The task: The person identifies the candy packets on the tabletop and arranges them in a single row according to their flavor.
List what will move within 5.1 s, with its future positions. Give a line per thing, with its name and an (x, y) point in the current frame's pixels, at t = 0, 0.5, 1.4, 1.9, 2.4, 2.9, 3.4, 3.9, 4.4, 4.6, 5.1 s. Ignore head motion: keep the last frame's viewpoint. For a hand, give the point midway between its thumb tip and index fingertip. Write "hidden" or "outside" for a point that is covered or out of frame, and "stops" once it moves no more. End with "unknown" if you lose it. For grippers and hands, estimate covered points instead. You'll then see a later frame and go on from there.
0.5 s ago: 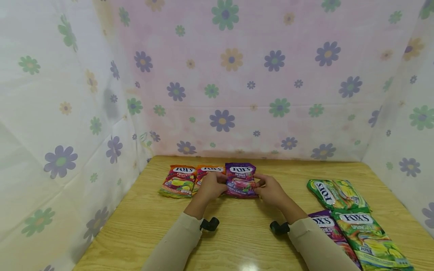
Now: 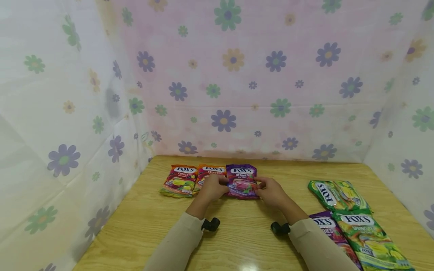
purple Fox's Berries candy packet: (334, 232) (334, 232) (334, 232) (334, 232) (334, 232) (334, 232) (334, 232) (346, 252) (338, 252) (331, 246) (318, 236)
left hand: (226, 184) (226, 185) (226, 186) (226, 186) (245, 198) (274, 222) (291, 237) (298, 241) (292, 234) (287, 230) (282, 226)
right hand: (249, 184) (250, 186) (250, 186) (251, 186) (262, 190) (301, 203) (336, 224) (330, 230) (321, 227) stops

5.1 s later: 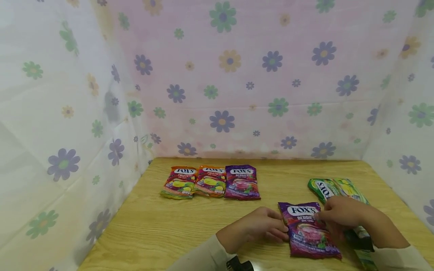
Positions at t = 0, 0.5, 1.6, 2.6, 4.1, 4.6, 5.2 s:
purple Fox's Berries candy packet: (308, 230) (307, 228) (297, 206) (281, 178) (275, 184) stops
left hand: (282, 224) (283, 228) (275, 205) (260, 172) (256, 182) stops
right hand: (318, 223) (316, 223) (304, 206) (285, 174) (280, 184) stops

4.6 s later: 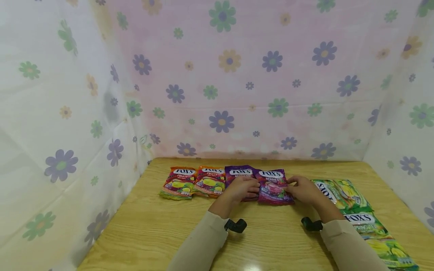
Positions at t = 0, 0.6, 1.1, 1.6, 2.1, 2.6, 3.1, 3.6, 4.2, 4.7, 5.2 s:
green Fox's Spring Tea candy packet: (341, 195) (341, 195) (341, 195) (341, 195) (341, 195) (341, 195) (341, 195) (342, 195) (337, 193) (335, 193) (334, 189)
left hand: (255, 183) (256, 184) (256, 182) (255, 181) (271, 183) (306, 195) (333, 210) (324, 205) (316, 201) (312, 201) (310, 200)
right hand: (280, 185) (280, 185) (280, 185) (281, 185) (292, 180) (322, 169) (347, 175) (345, 180) (345, 179) unknown

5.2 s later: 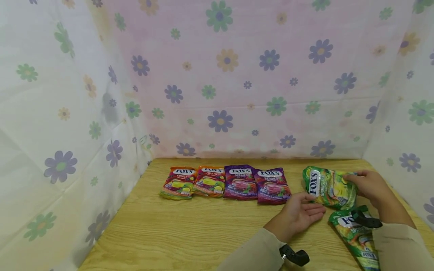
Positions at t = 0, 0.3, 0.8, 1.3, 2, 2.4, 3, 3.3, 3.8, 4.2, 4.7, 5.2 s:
green Fox's Spring Tea candy packet: (330, 187) (329, 181) (316, 168) (312, 164) (310, 174) (310, 180) (307, 186) stops
left hand: (309, 198) (310, 197) (303, 184) (293, 175) (287, 174) (285, 174) (286, 177) (286, 177) (286, 175) (287, 176) (286, 176) (291, 179)
right hand: (343, 174) (340, 171) (328, 158) (323, 158) (320, 171) (319, 178) (317, 184) stops

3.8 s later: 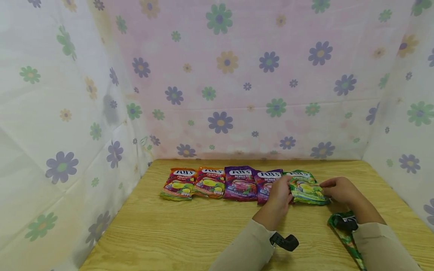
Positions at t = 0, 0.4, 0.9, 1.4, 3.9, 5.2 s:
green Fox's Spring Tea candy packet: (346, 239) (346, 239) (346, 239) (346, 239) (370, 234) (349, 184)
left hand: (286, 176) (287, 177) (286, 177) (291, 180) (346, 237) (326, 189)
right hand: (317, 187) (316, 188) (317, 188) (317, 188) (372, 222) (357, 176)

